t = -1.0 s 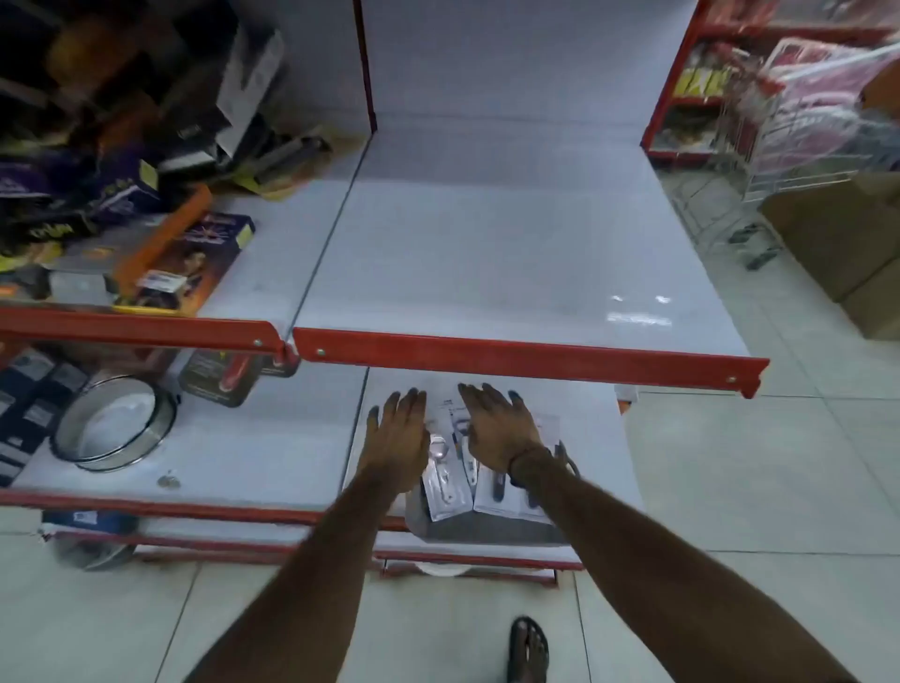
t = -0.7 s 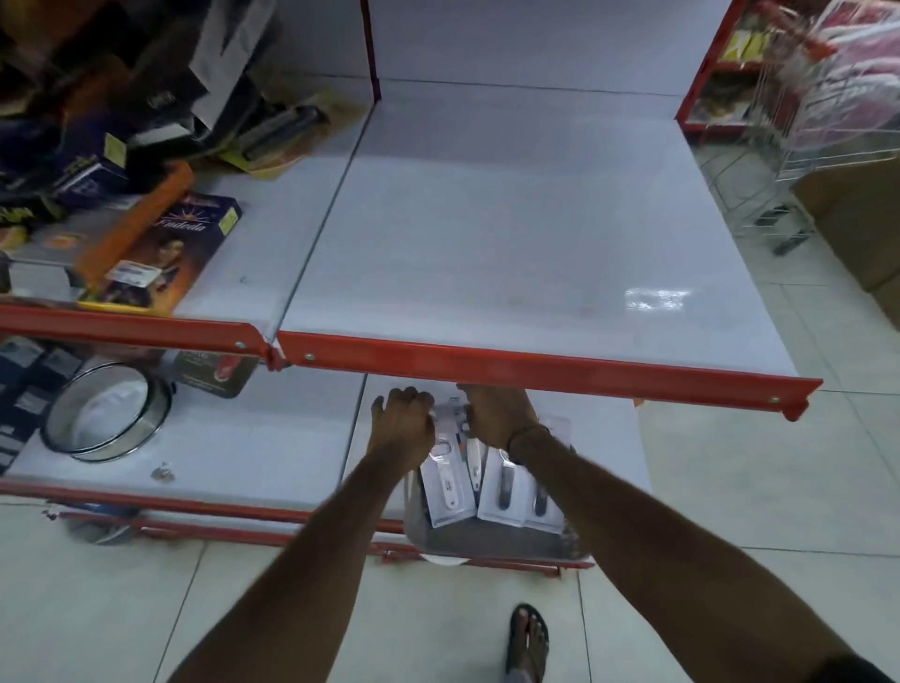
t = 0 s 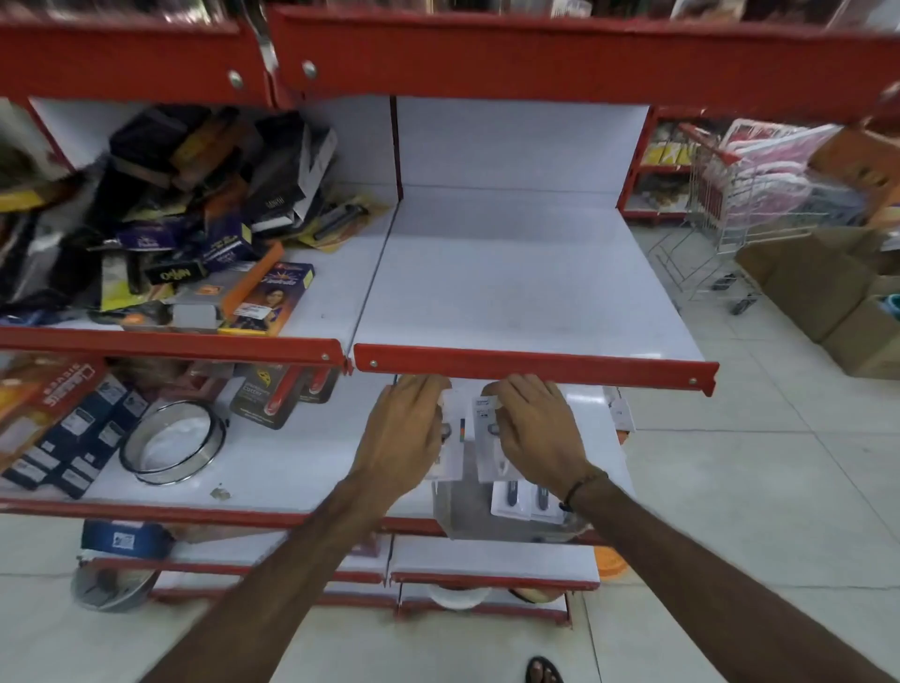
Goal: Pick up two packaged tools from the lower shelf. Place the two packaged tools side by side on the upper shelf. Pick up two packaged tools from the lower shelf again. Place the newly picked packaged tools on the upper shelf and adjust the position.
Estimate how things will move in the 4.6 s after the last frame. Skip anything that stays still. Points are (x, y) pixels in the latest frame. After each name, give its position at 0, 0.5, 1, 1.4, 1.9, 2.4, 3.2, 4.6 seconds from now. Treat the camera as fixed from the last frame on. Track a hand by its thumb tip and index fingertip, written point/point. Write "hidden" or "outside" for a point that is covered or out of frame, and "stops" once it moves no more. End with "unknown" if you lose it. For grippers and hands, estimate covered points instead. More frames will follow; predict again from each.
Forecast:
packaged white-handled bottle opener: (446, 439) (434, 287) (446, 316) stops
packaged white-handled bottle opener: (488, 438) (514, 283) (499, 314) (497, 321) (497, 321) (497, 321) hidden (496, 322)
packaged dark-handled bottle opener: (510, 493) (510, 493) (510, 493) (510, 493) (510, 493) (511, 480) (560, 354) (550, 332)
packaged dark-handled bottle opener: (544, 497) (544, 497) (544, 497) (544, 497) (544, 497) (547, 479) (619, 364) (610, 336)
left hand: (439, 411)/(446, 389) (421, 225)/(434, 223) (440, 272)/(451, 264) (470, 364)/(485, 351) (514, 454)/(520, 416) (511, 433)/(514, 422) (564, 285)/(573, 270) (445, 336)/(454, 311)
right hand: (504, 410)/(492, 396) (532, 218)/(515, 214) (503, 269)/(491, 256) (533, 346)/(519, 348) (546, 453)/(551, 416) (547, 436)/(543, 425) (640, 308)/(624, 295) (511, 351)/(497, 309)

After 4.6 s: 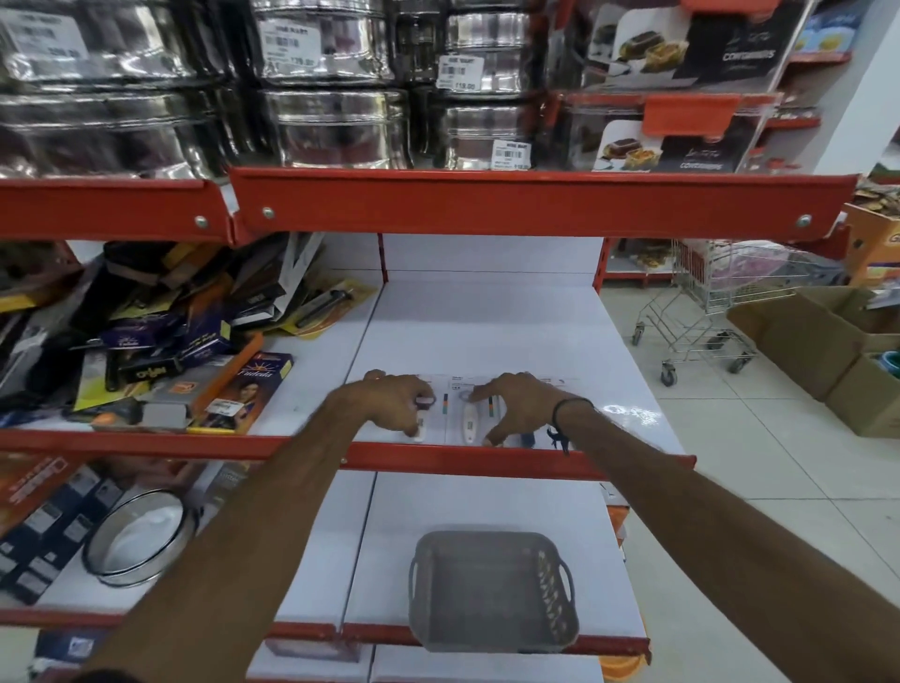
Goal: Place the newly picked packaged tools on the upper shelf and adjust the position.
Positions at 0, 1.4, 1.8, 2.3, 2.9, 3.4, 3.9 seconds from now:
packaged dark-handled bottle opener: (561, 427) (561, 427) (561, 427) (561, 427) (561, 427) (561, 427) (576, 415)
left hand: (416, 430)/(427, 401) (481, 439)/(482, 390) (480, 441)/(486, 396) (479, 440)/(490, 399) (495, 432)/(493, 393) (503, 435)/(496, 393) (502, 438)/(496, 396)
right hand: (484, 444)/(471, 397) (528, 442)/(516, 399) (512, 441)/(513, 402) (525, 442)/(520, 394) (521, 443)/(517, 394) (518, 441)/(517, 397) (580, 436)/(571, 382)

